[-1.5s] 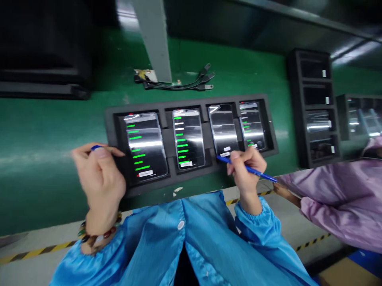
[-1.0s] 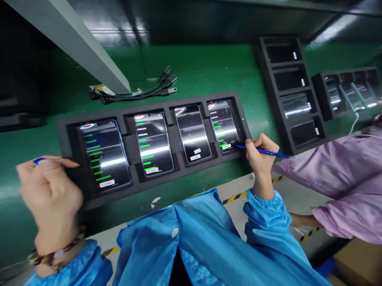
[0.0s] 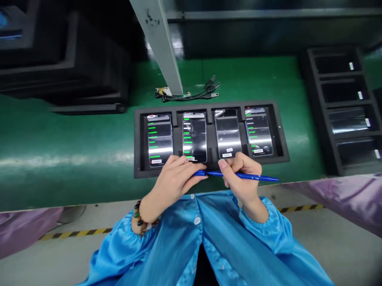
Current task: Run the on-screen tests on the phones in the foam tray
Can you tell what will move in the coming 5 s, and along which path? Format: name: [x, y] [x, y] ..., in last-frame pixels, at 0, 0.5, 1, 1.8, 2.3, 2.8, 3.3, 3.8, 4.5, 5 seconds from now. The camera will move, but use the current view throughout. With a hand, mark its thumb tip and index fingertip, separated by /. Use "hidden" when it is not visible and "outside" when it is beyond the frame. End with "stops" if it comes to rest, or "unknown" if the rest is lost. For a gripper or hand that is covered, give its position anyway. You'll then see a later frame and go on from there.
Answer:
blue pen: [242, 176] [230, 175] [233, 163] [182, 105] stops
left hand: [205, 176]/[205, 168] [207, 185]/[197, 185] [211, 161]/[200, 165] [157, 139]/[139, 114] [158, 153]/[141, 117] [174, 115]/[166, 108] [165, 118]/[156, 111] [151, 155]/[138, 125] [137, 149]/[147, 140] [172, 141]/[181, 132]
right hand: [220, 161]/[237, 179] [195, 175]/[220, 182] [201, 160]/[217, 163] [292, 130]/[288, 122] [292, 130]/[293, 121] unknown

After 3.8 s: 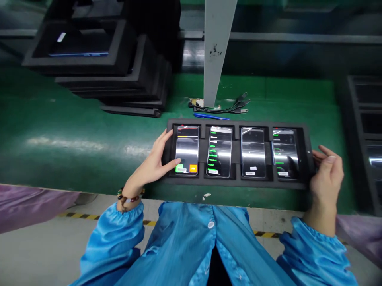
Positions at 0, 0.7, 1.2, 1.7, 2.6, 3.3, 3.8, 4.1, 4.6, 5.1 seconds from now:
left hand: [180, 160]/[172, 131] [170, 153]/[178, 146] [201, 150]/[209, 142] [193, 153]/[201, 147] [169, 146]/[176, 141] [165, 146]/[175, 143] [198, 149]/[208, 143] [201, 144]/[209, 138] [161, 143]/[161, 131] [167, 142]/[162, 129]
right hand: [332, 158]/[319, 148] [295, 174]/[286, 159] [296, 156]/[281, 145] [262, 159]/[247, 146] [262, 154]/[252, 140] [291, 174]/[283, 162] [290, 163]/[283, 150] [293, 180]/[282, 168] [228, 171]/[216, 158] [267, 177]/[259, 162]

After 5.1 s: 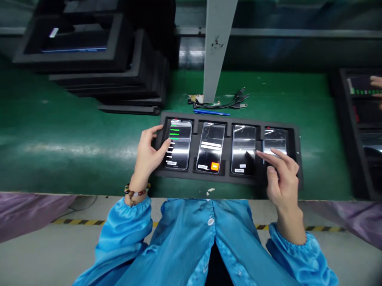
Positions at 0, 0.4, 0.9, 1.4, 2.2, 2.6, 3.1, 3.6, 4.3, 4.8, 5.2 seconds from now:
left hand: [169, 140]/[163, 127] [169, 141]/[169, 133] [169, 147]/[176, 139] [171, 148]/[176, 140] [171, 158]/[165, 137] [170, 151]/[166, 134] [194, 170]/[201, 163] [170, 150]/[174, 144] [163, 151]/[169, 145] [174, 148]/[174, 136] [188, 135]/[182, 114]
right hand: [270, 168]/[261, 154] [296, 169]/[288, 155] [226, 160]/[214, 146] [289, 169]/[279, 156] [235, 173]/[223, 160] [296, 167]/[287, 156] [294, 166]/[284, 154] [292, 171]/[283, 159] [229, 168]/[216, 157] [289, 159]/[283, 145] [290, 153]/[286, 143]

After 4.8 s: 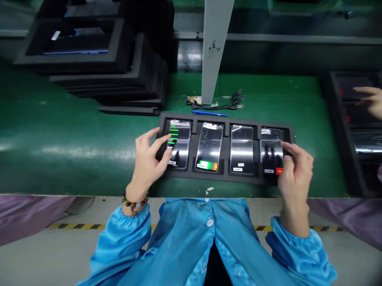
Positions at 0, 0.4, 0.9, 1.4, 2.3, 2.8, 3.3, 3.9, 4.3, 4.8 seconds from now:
left hand: [172, 148]/[173, 136] [187, 135]/[181, 114] [186, 132]/[186, 121] [190, 135]/[182, 114] [216, 134]/[223, 121] [180, 134]/[175, 123] [165, 145]/[173, 140] [171, 147]/[178, 140] [162, 150]/[169, 147] [152, 160]/[163, 157]
right hand: [284, 157]/[279, 144] [285, 151]/[281, 142] [289, 149]/[283, 145] [289, 149]/[281, 145] [291, 150]/[287, 141] [296, 159]/[292, 148] [287, 159]/[277, 147] [287, 170]/[275, 161] [234, 174]/[221, 164] [242, 168]/[231, 158]

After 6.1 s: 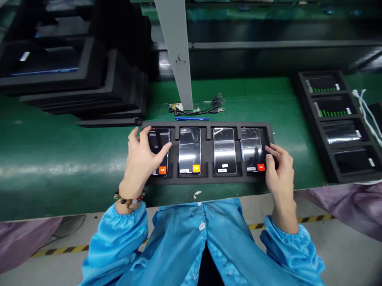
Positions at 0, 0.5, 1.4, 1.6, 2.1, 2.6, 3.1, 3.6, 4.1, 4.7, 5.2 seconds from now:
left hand: [170, 146]/[153, 128] [143, 143]/[140, 134] [138, 141]/[139, 133] [138, 141]/[139, 134] [138, 141]/[139, 134] [141, 144]/[141, 135] [185, 160]/[194, 154] [151, 158]/[158, 149] [149, 163]/[156, 154] [141, 159]/[144, 147] [139, 158]/[141, 147]
right hand: [267, 156]/[267, 146] [275, 153]/[269, 145] [274, 148]/[267, 141] [274, 148]/[268, 141] [274, 149]/[269, 141] [266, 151]/[257, 143] [266, 152]/[259, 142] [271, 155]/[259, 150] [271, 159]/[259, 154] [214, 170]/[202, 161] [203, 167]/[192, 157]

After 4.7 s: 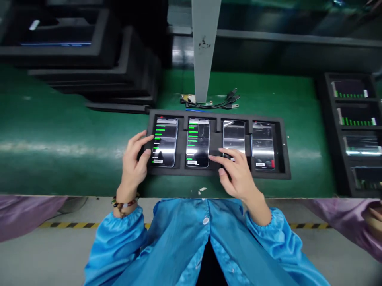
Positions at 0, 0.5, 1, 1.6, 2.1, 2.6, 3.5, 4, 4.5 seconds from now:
left hand: [149, 149]/[152, 136] [146, 147]/[148, 135] [149, 142]/[149, 131] [157, 151]/[150, 132] [151, 145]/[152, 131] [150, 144]/[151, 131] [169, 135]/[157, 117] [155, 136]/[155, 126] [149, 135]/[151, 126]
right hand: [222, 169]/[211, 158] [212, 164]/[201, 152] [212, 151]/[206, 137] [212, 153]/[208, 141] [209, 156]/[198, 145] [208, 159]/[196, 152] [292, 153]/[289, 143] [278, 155]/[269, 144] [239, 167]/[228, 157]

